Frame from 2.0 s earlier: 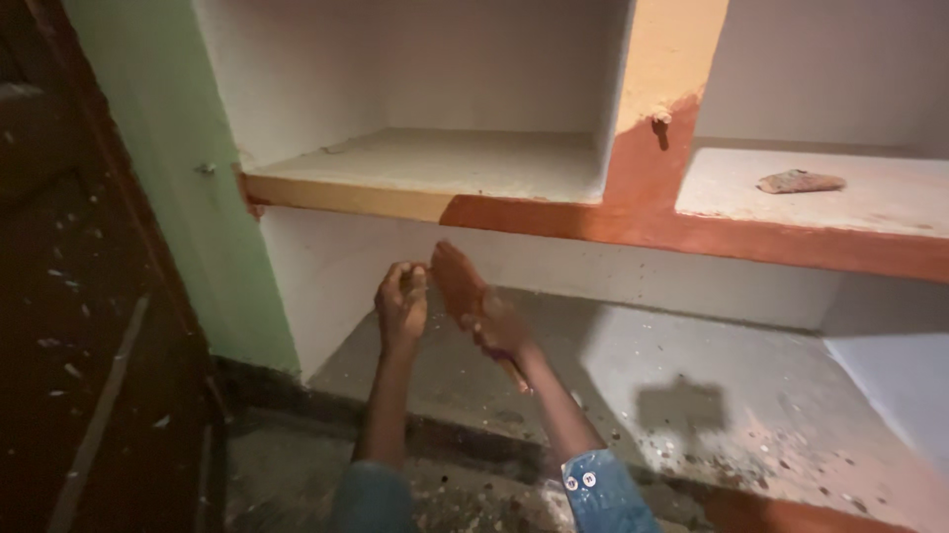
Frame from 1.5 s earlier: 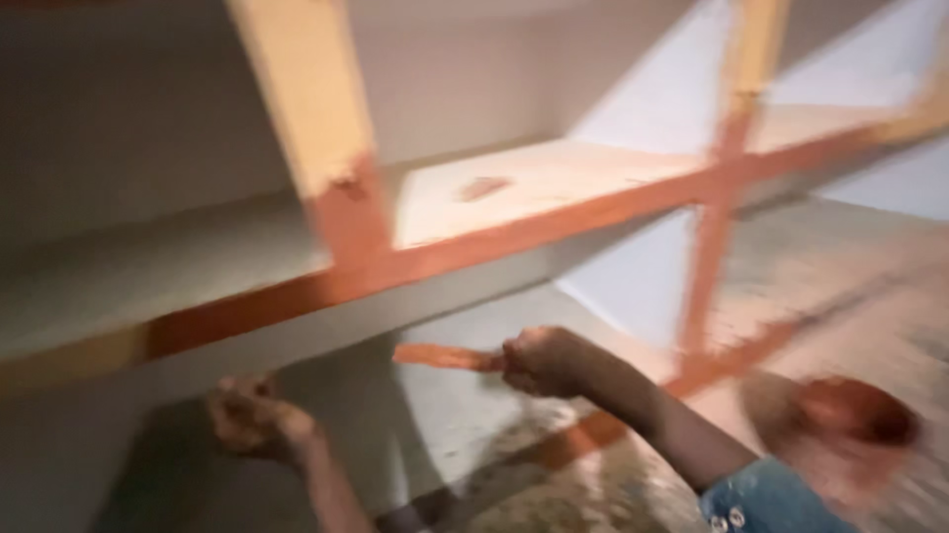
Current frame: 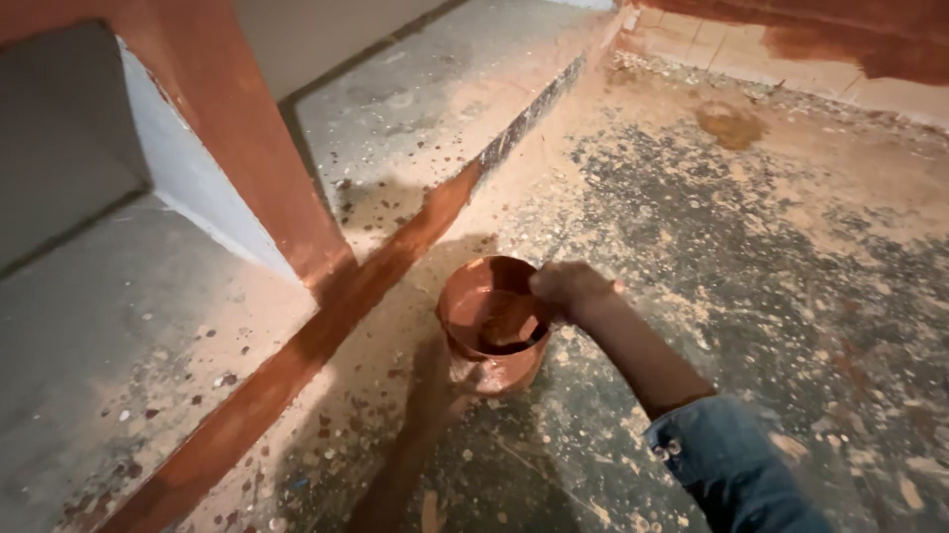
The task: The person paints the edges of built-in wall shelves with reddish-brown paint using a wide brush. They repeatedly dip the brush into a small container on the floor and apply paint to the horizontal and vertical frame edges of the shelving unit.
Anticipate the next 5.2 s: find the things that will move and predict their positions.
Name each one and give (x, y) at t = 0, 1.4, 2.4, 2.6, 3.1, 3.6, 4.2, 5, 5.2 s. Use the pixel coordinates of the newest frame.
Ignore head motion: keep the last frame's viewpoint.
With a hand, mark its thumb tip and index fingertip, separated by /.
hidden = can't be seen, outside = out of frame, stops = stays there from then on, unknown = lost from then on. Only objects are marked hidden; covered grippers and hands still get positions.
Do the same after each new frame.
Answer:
wide paintbrush coated in reddish-brown paint: (531, 311) (532, 249) hidden hidden hidden hidden hidden hidden hidden
left hand: (483, 371)/(440, 335) outside unknown
right hand: (542, 323)/(552, 306) (530, 286)/(543, 274) unknown

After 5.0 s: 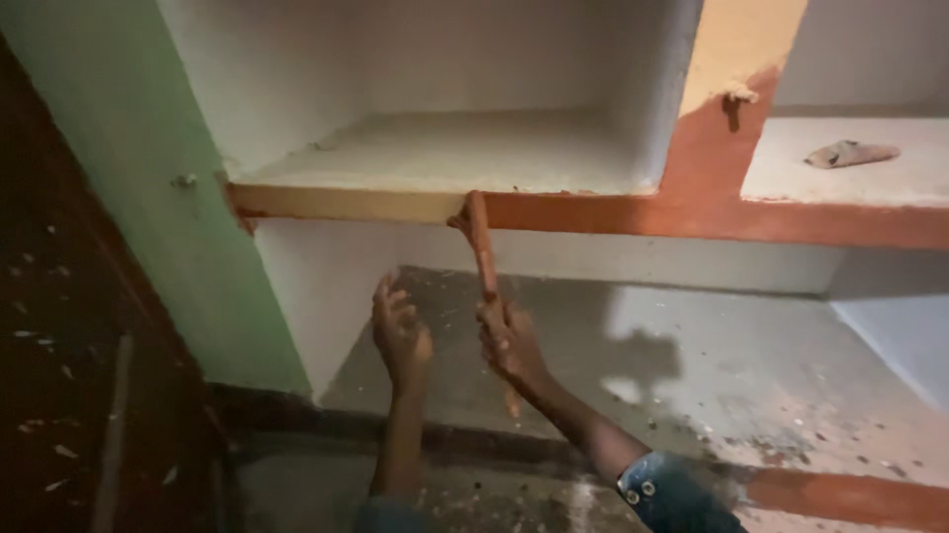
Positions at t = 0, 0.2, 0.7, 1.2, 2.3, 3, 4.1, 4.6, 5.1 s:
wide paintbrush coated in reddish-brown paint: (489, 293) (488, 294) (457, 311) (439, 350) (353, 320) (458, 314) (473, 279) (471, 295) (426, 339)
left hand: (419, 305)/(390, 278) (426, 312)/(390, 294) (370, 321)/(347, 302) (421, 350)/(360, 293) (348, 461)/(306, 410) (359, 438)/(337, 376) (353, 264)/(343, 233) (287, 255)/(297, 231) (355, 248)/(347, 218)
right hand: (485, 305)/(481, 309) (483, 309)/(485, 315) (452, 325)/(446, 335) (438, 372)/(453, 337) (350, 350)/(377, 318) (442, 337)/(449, 337) (463, 279)/(453, 298) (455, 292)/(456, 308) (413, 333)/(420, 358)

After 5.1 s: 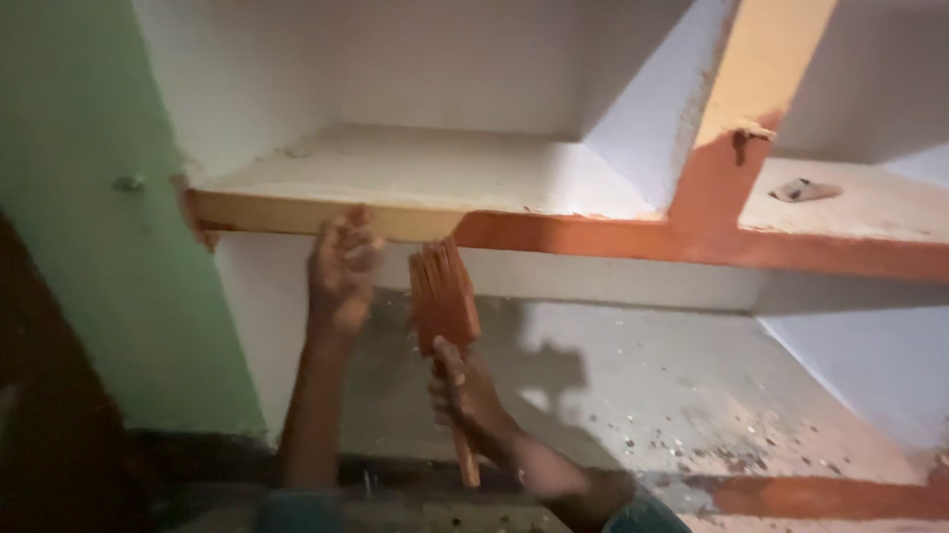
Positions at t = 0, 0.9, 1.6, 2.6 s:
wide paintbrush coated in reddish-brown paint: (451, 349) (461, 317) (454, 323) (430, 319)
left hand: (381, 245)/(366, 210) (324, 245)/(317, 231) (375, 275)/(335, 239) (349, 278)/(265, 256)
right hand: (439, 343)/(442, 370) (440, 337)/(440, 341) (439, 333)/(430, 328) (417, 320)/(428, 318)

